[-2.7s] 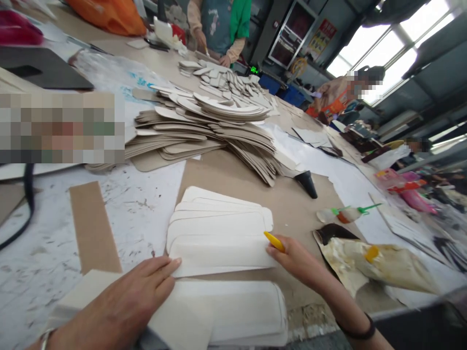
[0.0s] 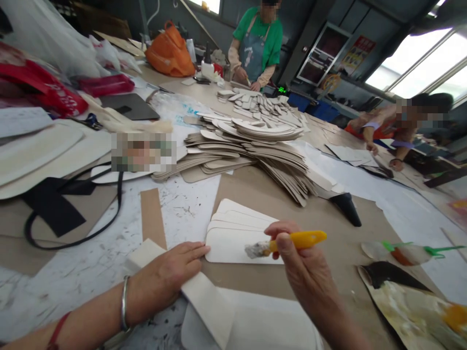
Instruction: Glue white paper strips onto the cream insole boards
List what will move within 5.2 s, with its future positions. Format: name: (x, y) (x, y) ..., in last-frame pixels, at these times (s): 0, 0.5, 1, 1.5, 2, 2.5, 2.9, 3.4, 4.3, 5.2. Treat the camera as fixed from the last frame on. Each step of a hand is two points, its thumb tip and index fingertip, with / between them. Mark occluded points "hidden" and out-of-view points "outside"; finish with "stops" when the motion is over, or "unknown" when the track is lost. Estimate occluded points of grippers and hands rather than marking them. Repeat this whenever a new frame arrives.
yellow-handled glue brush: (286, 244) (255, 246) (275, 251) (311, 258) (293, 265) (288, 272) (246, 256) (271, 256) (313, 271) (319, 296)
bundle of white paper strips: (186, 287) (184, 282) (187, 281) (179, 276) (180, 279) (178, 279) (182, 281) (186, 279) (196, 274) (188, 279)
cream insole board: (243, 247) (243, 247) (243, 247) (243, 247) (243, 247) (243, 247) (243, 247) (260, 247) (261, 254) (261, 254)
left hand: (184, 270)/(200, 272) (188, 266)/(202, 269) (186, 265)/(206, 265) (183, 261)/(208, 259) (184, 264)/(207, 265) (182, 266)/(206, 266) (192, 265)/(204, 267) (199, 264)/(210, 266) (203, 260)/(222, 266) (192, 268)/(218, 265)
right hand: (279, 231)/(266, 236) (244, 237)/(244, 244) (268, 243)/(266, 246) (307, 250)/(305, 252) (283, 256)/(278, 258) (279, 264)/(276, 259) (242, 249)/(238, 255) (262, 246)/(263, 247) (307, 260)/(304, 262) (314, 286)/(305, 283)

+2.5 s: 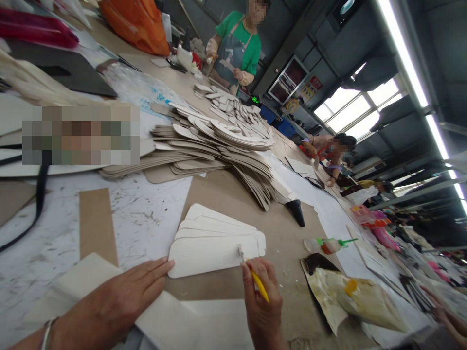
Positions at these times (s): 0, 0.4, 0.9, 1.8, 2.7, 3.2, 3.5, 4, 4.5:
yellow-handled glue brush: (254, 275) (217, 265) (240, 262) (272, 270) (276, 292) (305, 288) (240, 303) (243, 300) (291, 314)
bundle of white paper strips: (131, 303) (138, 305) (143, 302) (156, 293) (145, 300) (151, 285) (140, 349) (156, 349) (171, 324)
cream insole board: (213, 255) (213, 255) (229, 253) (229, 259) stops
white paper strip: hidden hidden hidden hidden hidden hidden hidden (193, 297) (246, 305)
left hand: (138, 286)/(169, 281) (153, 283)/(167, 282) (163, 281)/(175, 280) (167, 275)/(188, 277) (150, 285)/(183, 277) (175, 270)/(171, 280) (204, 323)/(179, 341) (209, 315)/(198, 347) (211, 325)/(197, 346)
right hand: (247, 268)/(244, 264) (214, 259)/(209, 265) (233, 253)/(233, 253) (268, 261)/(265, 263) (273, 284)/(266, 282) (305, 275)/(283, 275) (218, 277)/(215, 273) (219, 286)/(212, 294) (289, 276)/(280, 270)

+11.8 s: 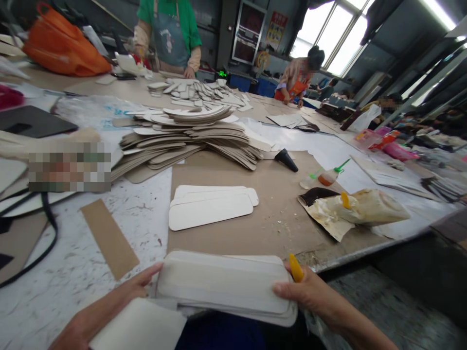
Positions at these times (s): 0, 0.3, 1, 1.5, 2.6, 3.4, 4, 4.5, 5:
yellow-handled glue brush: (296, 271) (305, 254) (284, 265) (284, 266) (244, 163) (256, 187) (265, 220) (262, 230) (263, 224)
bundle of white paper strips: hidden hidden (145, 262) (146, 263) (160, 175) (161, 195) (157, 247) (139, 249) (145, 243)
stack of cream insole boards with paper strips: (226, 288) (228, 265) (221, 268) (221, 269) (209, 173) stops
stack of plain cream insole boards: (212, 206) (212, 206) (212, 206) (212, 206) (212, 206) (209, 209) (211, 234) (203, 256) (209, 245)
right hand: (275, 286)/(264, 278) (275, 261)/(275, 262) (285, 260)/(264, 243) (286, 259)/(264, 243) (235, 168)/(244, 169) (246, 197)/(248, 188) (257, 222)/(256, 224) (256, 239)/(258, 234) (253, 233)/(255, 228)

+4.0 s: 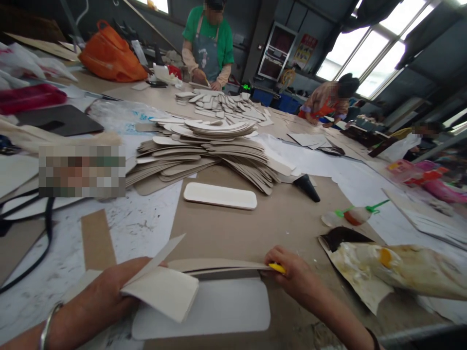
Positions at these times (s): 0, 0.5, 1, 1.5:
yellow-handled glue brush: (278, 268) (273, 281) (275, 272) (295, 285)
bundle of white paper strips: (146, 287) (125, 287) (133, 281) (142, 297)
stack of plain cream insole boards: (212, 276) (198, 308) (206, 293) (224, 289)
left hand: (157, 283)/(166, 275) (143, 296)/(144, 293) (154, 294)/(128, 322) (176, 283)/(157, 317)
right hand: (267, 268)/(266, 272) (265, 293)/(268, 285) (262, 282)/(265, 275) (298, 265)/(273, 269)

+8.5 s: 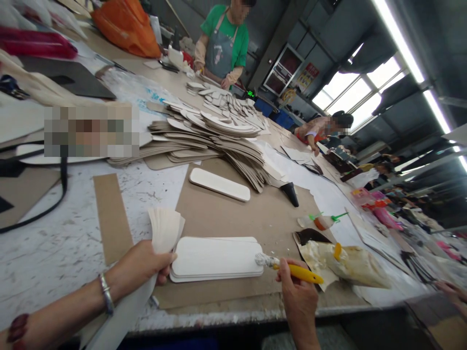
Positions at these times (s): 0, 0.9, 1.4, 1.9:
yellow-handled glue brush: (289, 268) (209, 258) (224, 265) (221, 246)
bundle of white paper strips: hidden (156, 265) (153, 278) (91, 316)
white paper strip: hidden hidden (204, 247) (201, 289)
right hand: (282, 259)/(284, 264) (183, 247)/(190, 256) (215, 238)/(217, 248) (205, 255)/(213, 268)

